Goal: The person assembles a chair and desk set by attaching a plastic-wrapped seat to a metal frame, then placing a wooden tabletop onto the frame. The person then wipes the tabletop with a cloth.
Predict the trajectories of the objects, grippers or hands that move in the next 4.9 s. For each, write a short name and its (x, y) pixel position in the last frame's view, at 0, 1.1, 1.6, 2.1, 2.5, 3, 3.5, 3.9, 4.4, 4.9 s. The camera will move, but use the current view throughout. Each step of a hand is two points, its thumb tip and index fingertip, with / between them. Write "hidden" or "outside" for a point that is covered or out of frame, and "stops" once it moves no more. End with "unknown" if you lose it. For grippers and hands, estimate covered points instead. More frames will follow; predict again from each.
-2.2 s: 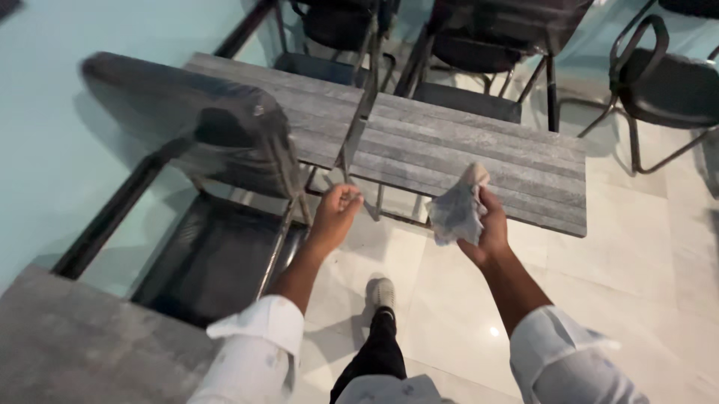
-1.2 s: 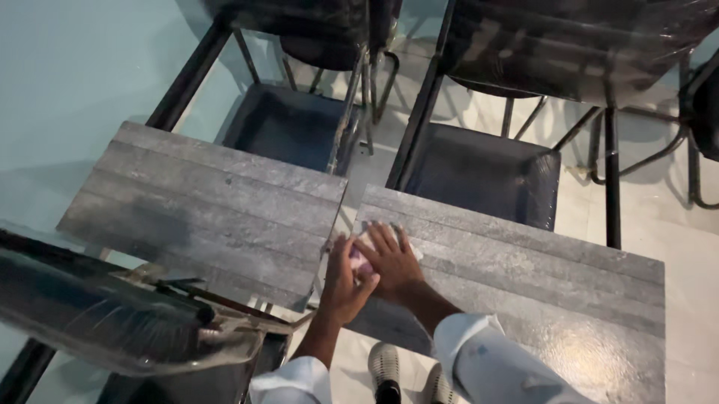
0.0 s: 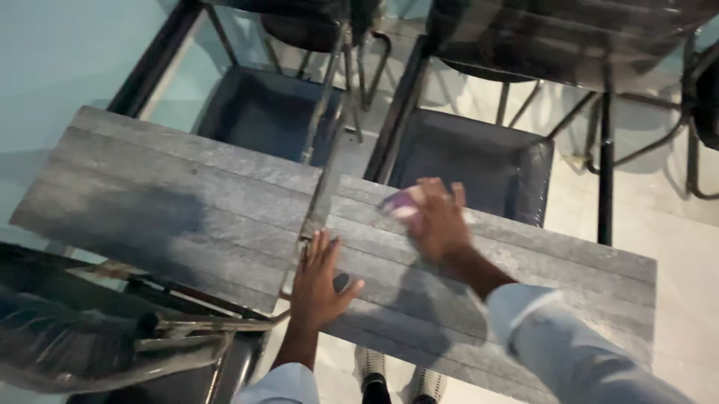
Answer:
purple and grey checked cloth: (413, 205) (498, 255) (514, 367) (423, 314) (275, 254) (207, 210) (270, 214) (222, 182) (104, 182) (25, 247)
left hand: (359, 284)/(337, 237) (350, 280)/(326, 236) (350, 267)/(321, 233) (349, 285)/(396, 283) (271, 269)/(265, 258) (222, 226)/(178, 207) (303, 239)/(296, 211) (248, 197)/(241, 173) (142, 180)/(118, 162) (69, 231)/(30, 225)
right hand: (410, 221)/(414, 194) (493, 264)/(495, 245) (504, 391)/(515, 354) (454, 284)/(419, 286) (397, 243)/(380, 244) (399, 170)/(356, 193) (369, 191)/(380, 180) (373, 223)/(384, 205) (389, 264)/(401, 229) (372, 267)/(384, 229)

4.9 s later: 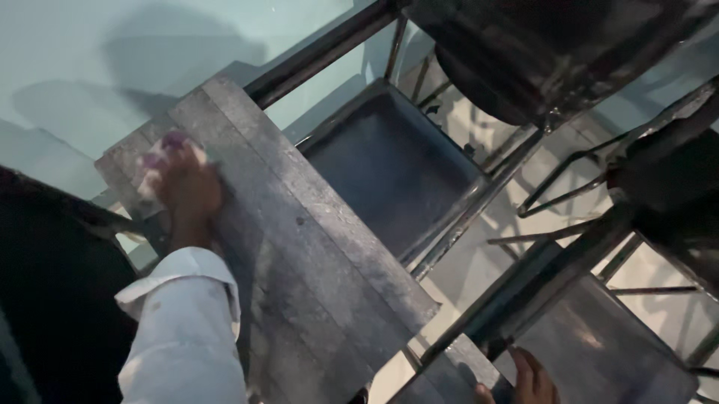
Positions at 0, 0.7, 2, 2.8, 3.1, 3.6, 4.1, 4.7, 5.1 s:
purple and grey checked cloth: (169, 160) (242, 240) (483, 374) (514, 318) (444, 359) outside outside outside outside
left hand: (211, 164)/(182, 140) (290, 253)/(258, 226) (403, 365)/(415, 348) outside outside outside outside outside outside
right hand: (480, 384)/(516, 352) (459, 320)/(487, 280) (527, 380)/(515, 367) (491, 356)/(496, 343) (431, 390)/(426, 378) outside outside outside outside

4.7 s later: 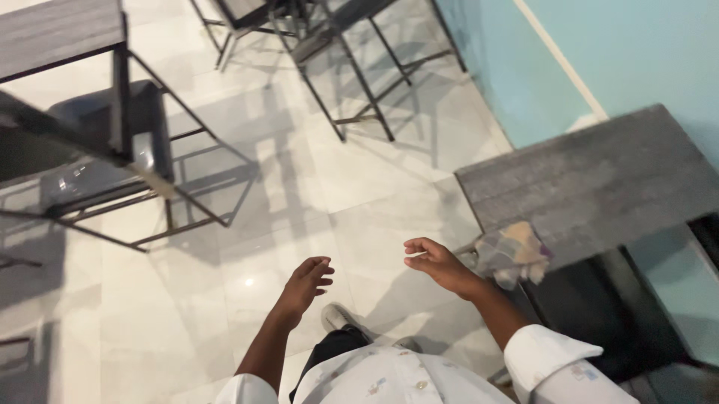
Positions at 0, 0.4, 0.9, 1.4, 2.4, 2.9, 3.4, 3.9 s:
left hand: (324, 263)/(328, 262) (259, 243)/(266, 244) (233, 201)/(241, 207) (196, 157)/(214, 161) (105, 46)/(116, 45) (96, 41)/(105, 44) (116, 83)/(127, 89) (153, 97)/(164, 116)
right hand: (408, 260)/(407, 249) (369, 230)/(369, 228) (335, 159)/(331, 162) (302, 89)/(296, 103) outside/(197, 9) outside outside outside/(143, 10)

